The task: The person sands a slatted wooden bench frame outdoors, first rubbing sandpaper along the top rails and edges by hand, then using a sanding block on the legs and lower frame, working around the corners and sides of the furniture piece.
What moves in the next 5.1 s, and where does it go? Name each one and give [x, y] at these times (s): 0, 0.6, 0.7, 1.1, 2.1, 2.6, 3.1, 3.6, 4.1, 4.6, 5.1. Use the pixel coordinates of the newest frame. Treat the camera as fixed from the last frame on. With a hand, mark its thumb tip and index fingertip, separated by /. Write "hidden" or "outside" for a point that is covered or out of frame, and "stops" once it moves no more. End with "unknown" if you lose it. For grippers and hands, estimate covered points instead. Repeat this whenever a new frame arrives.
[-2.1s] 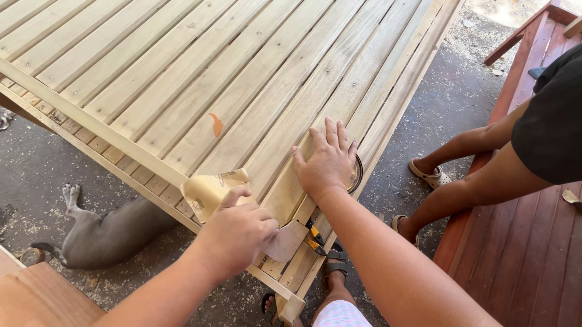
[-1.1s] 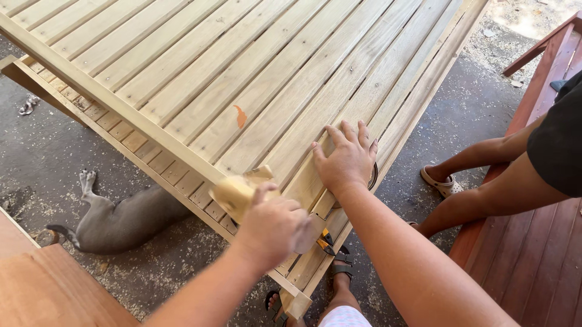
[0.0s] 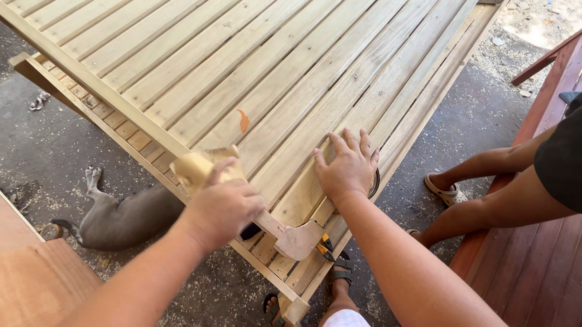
tan-backed dark sandpaper sheet: [206, 170] [161, 139] [184, 159] [175, 155] [226, 245] [91, 161] [43, 117] [173, 275] [250, 291] hidden hidden
left hand: [261, 208]/[253, 218] [217, 173]/[213, 179] [233, 195]/[233, 206] [225, 184]/[233, 187] [273, 295]/[280, 270] [150, 190]/[160, 174] [96, 145]/[109, 130] [178, 274]/[185, 262] [247, 311]/[256, 301] [245, 323]/[250, 321] [245, 321]/[251, 317]
right hand: [316, 152]/[330, 134] [314, 155]/[329, 137] [314, 155]/[330, 136] [312, 156]/[327, 138] [294, 171]/[309, 149] [305, 190]/[321, 164] [280, 214]/[309, 185] [276, 220]/[304, 193] [278, 230]/[301, 201] stops

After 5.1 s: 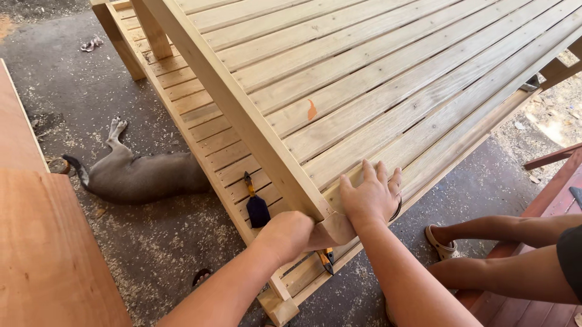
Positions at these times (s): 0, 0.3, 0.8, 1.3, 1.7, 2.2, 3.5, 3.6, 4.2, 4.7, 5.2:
tan-backed dark sandpaper sheet: hidden hidden hidden hidden hidden hidden [249, 239] [252, 234] [248, 231] [271, 183] [291, 205]
left hand: [299, 237]/[304, 237] [300, 234]/[304, 235] [296, 236]/[302, 235] [309, 230]/[308, 234] [305, 231]/[307, 232] [297, 231]/[304, 232] [294, 232]/[295, 235] [302, 232]/[304, 234] [304, 221]/[305, 225] [271, 198]/[270, 175] [296, 205]/[296, 199]
right hand: [343, 178]/[366, 160] [342, 177]/[365, 159] [343, 176]/[366, 159] [344, 176]/[367, 158] [344, 175]/[368, 158] [347, 173]/[369, 157] [334, 169]/[354, 156] [334, 169]/[355, 155] [335, 168]/[357, 154] [335, 170]/[358, 155] [340, 168]/[361, 153]

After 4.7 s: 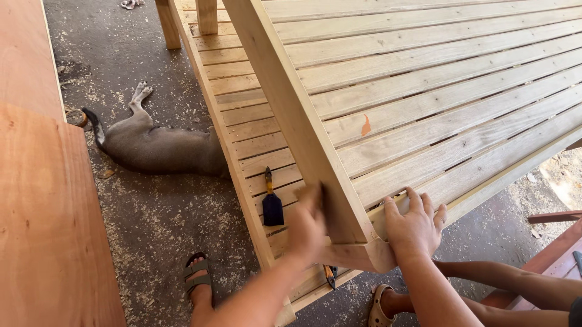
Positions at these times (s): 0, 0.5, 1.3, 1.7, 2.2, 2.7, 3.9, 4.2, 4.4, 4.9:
tan-backed dark sandpaper sheet: [316, 198] [328, 224] [347, 237] [338, 239] [346, 241] [359, 205] [391, 184] [359, 113] [396, 187] [390, 183]
left hand: [314, 214]/[316, 189] [335, 226]/[333, 218] [351, 235]/[345, 224] [345, 231]/[346, 225] [355, 223]/[351, 222] [387, 225]/[375, 198] [384, 217]/[370, 209] [349, 143]/[335, 140] [388, 222]/[379, 219] [389, 226]/[381, 225]
right hand: [386, 200]/[410, 189] [392, 199]/[414, 187] [391, 200]/[410, 188] [382, 206]/[401, 190] [383, 205]/[401, 190] [391, 205]/[407, 189] [422, 198]/[431, 189] [426, 198]/[432, 191] [431, 198]/[434, 190] [433, 188]/[440, 187]

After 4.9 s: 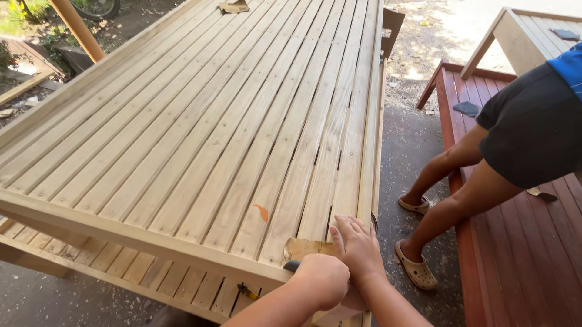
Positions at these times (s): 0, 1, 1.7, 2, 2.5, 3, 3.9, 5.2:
tan-backed dark sandpaper sheet: [308, 253] [109, 193] [253, 227] [157, 203] [101, 189] [68, 183] [13, 170] [253, 228]
left hand: [337, 287]/[333, 289] [119, 211]/[114, 220] [256, 257]/[257, 263] [174, 225]/[158, 238] [114, 207]/[107, 221] [77, 201]/[64, 219] outside/[13, 184] [259, 263]/[244, 264]
right hand: [333, 229]/[338, 217] [267, 210]/[279, 205] [297, 203]/[291, 203] [254, 198]/[262, 194] [153, 190]/[167, 181] [139, 186]/[154, 176] [90, 182]/[120, 168] [264, 225]/[273, 212]

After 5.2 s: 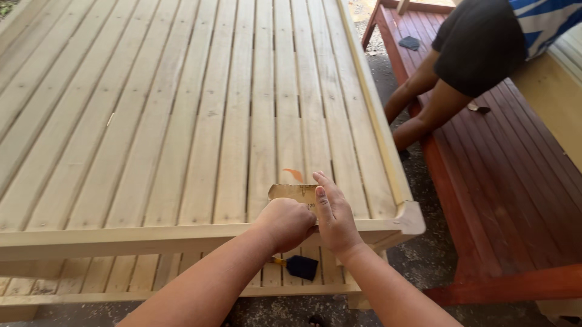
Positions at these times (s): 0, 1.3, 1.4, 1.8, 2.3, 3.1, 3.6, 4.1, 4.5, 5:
tan-backed dark sandpaper sheet: [295, 197] [142, 202] [99, 205] outside [54, 206] [51, 204] outside outside outside outside
left hand: [313, 229]/[296, 235] [164, 227]/[154, 234] [121, 231]/[111, 237] outside [84, 229]/[72, 242] [68, 227]/[66, 225] outside outside outside outside
right hand: [320, 189]/[315, 174] [182, 186]/[188, 175] [154, 191]/[165, 179] [142, 192]/[164, 178] [147, 191]/[160, 182] [93, 200]/[105, 180] [40, 223]/[76, 189] outside outside outside

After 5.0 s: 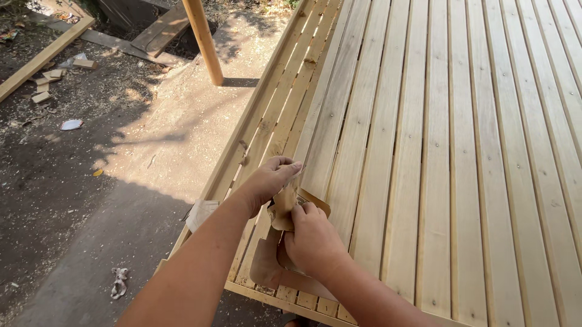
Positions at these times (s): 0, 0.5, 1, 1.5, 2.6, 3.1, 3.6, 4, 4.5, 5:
tan-backed dark sandpaper sheet: [295, 205] [298, 217] [292, 243] [293, 248] [291, 250] [290, 246] [290, 248] [292, 250] [315, 322] [285, 304]
left hand: [299, 165]/[291, 165] [286, 172]/[292, 177] [296, 192]/[288, 192] [296, 191]/[288, 191] [293, 190]/[285, 187] [293, 191]/[285, 187] [295, 193]/[285, 198] [295, 195]/[286, 198] [275, 205]/[280, 196] [260, 237]/[275, 227]
right hand: [292, 232]/[294, 218] [280, 235]/[287, 236] [277, 264]/[286, 264] [285, 265]/[291, 267] [284, 276]/[288, 274] [280, 267]/[287, 264] [279, 266]/[290, 263] [278, 264]/[292, 271] [297, 324]/[311, 310] [280, 299]/[288, 288]

